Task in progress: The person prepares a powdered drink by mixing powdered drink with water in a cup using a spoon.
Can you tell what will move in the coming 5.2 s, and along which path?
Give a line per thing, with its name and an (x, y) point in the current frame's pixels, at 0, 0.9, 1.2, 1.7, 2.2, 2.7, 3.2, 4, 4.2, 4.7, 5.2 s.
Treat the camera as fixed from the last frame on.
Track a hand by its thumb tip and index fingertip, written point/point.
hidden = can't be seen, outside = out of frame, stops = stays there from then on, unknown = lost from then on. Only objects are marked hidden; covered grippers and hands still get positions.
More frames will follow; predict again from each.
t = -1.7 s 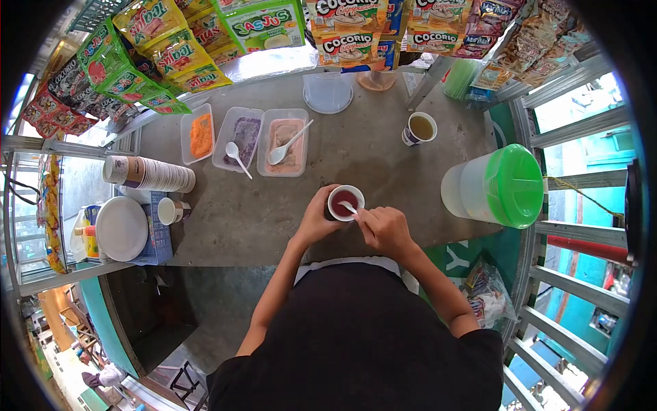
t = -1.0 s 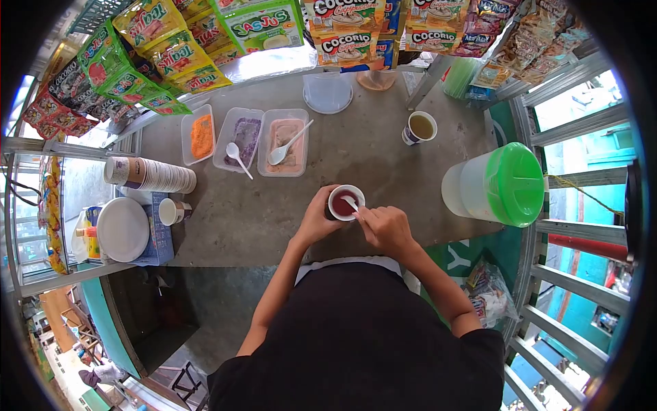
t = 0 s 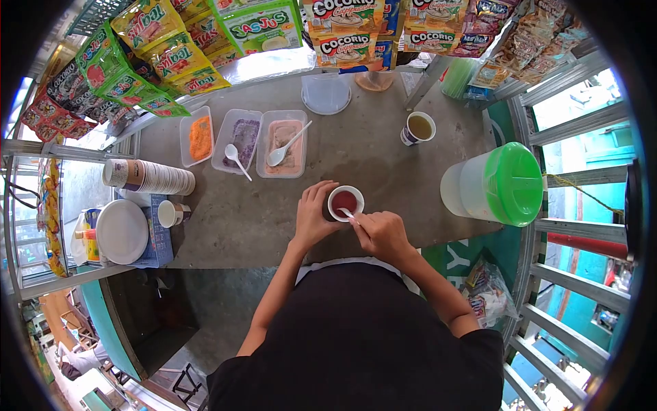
white plastic spoon: (349, 215) (349, 213) (354, 202) (349, 212) (349, 214) (355, 201) (351, 209) (351, 207) (354, 202) (354, 204) (349, 215)
right hand: (353, 223)/(359, 224) (354, 220)/(359, 220) (360, 213)/(363, 210) (353, 221)/(359, 221) (354, 223)/(362, 226) (360, 213)/(362, 210) (356, 217)/(360, 214) (355, 218)/(357, 216) (358, 214)/(360, 212) (358, 215)/(361, 212) (352, 222)/(357, 222)

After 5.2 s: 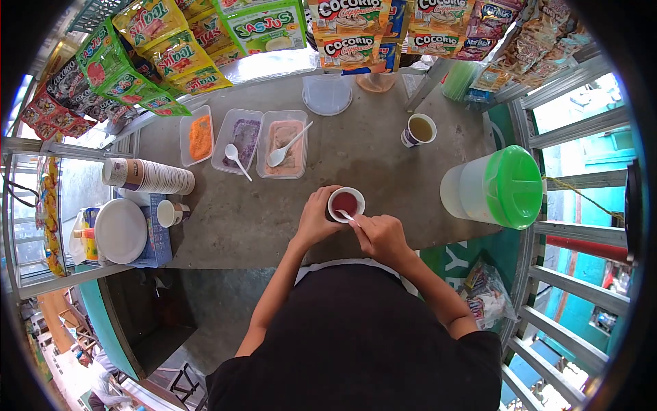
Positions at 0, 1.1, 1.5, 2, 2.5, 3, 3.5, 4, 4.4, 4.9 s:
white plastic spoon: (349, 217) (354, 205) (354, 204) (354, 203) (351, 210) (351, 213) (355, 204) (351, 213) (355, 206) (354, 206)
right hand: (353, 224)/(358, 224) (358, 216)/(360, 212) (356, 215)/(360, 213) (357, 214)/(361, 211) (356, 219)/(360, 215) (357, 222)/(359, 218) (358, 216)/(360, 212) (358, 219)/(361, 217) (359, 216)/(363, 216) (362, 211)/(364, 210)

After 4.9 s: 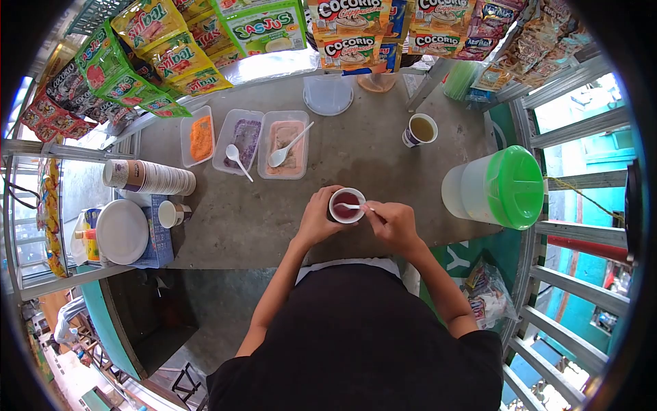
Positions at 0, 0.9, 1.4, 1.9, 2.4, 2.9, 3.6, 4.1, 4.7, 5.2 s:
right hand: (363, 212)/(365, 211) (370, 200)/(370, 200) (367, 204)/(368, 205) (363, 211)/(363, 207) (361, 222)/(366, 223) (361, 216)/(362, 210) (359, 218)/(359, 213) (356, 223)/(363, 226) (355, 219)/(360, 219) (352, 213)/(358, 215)

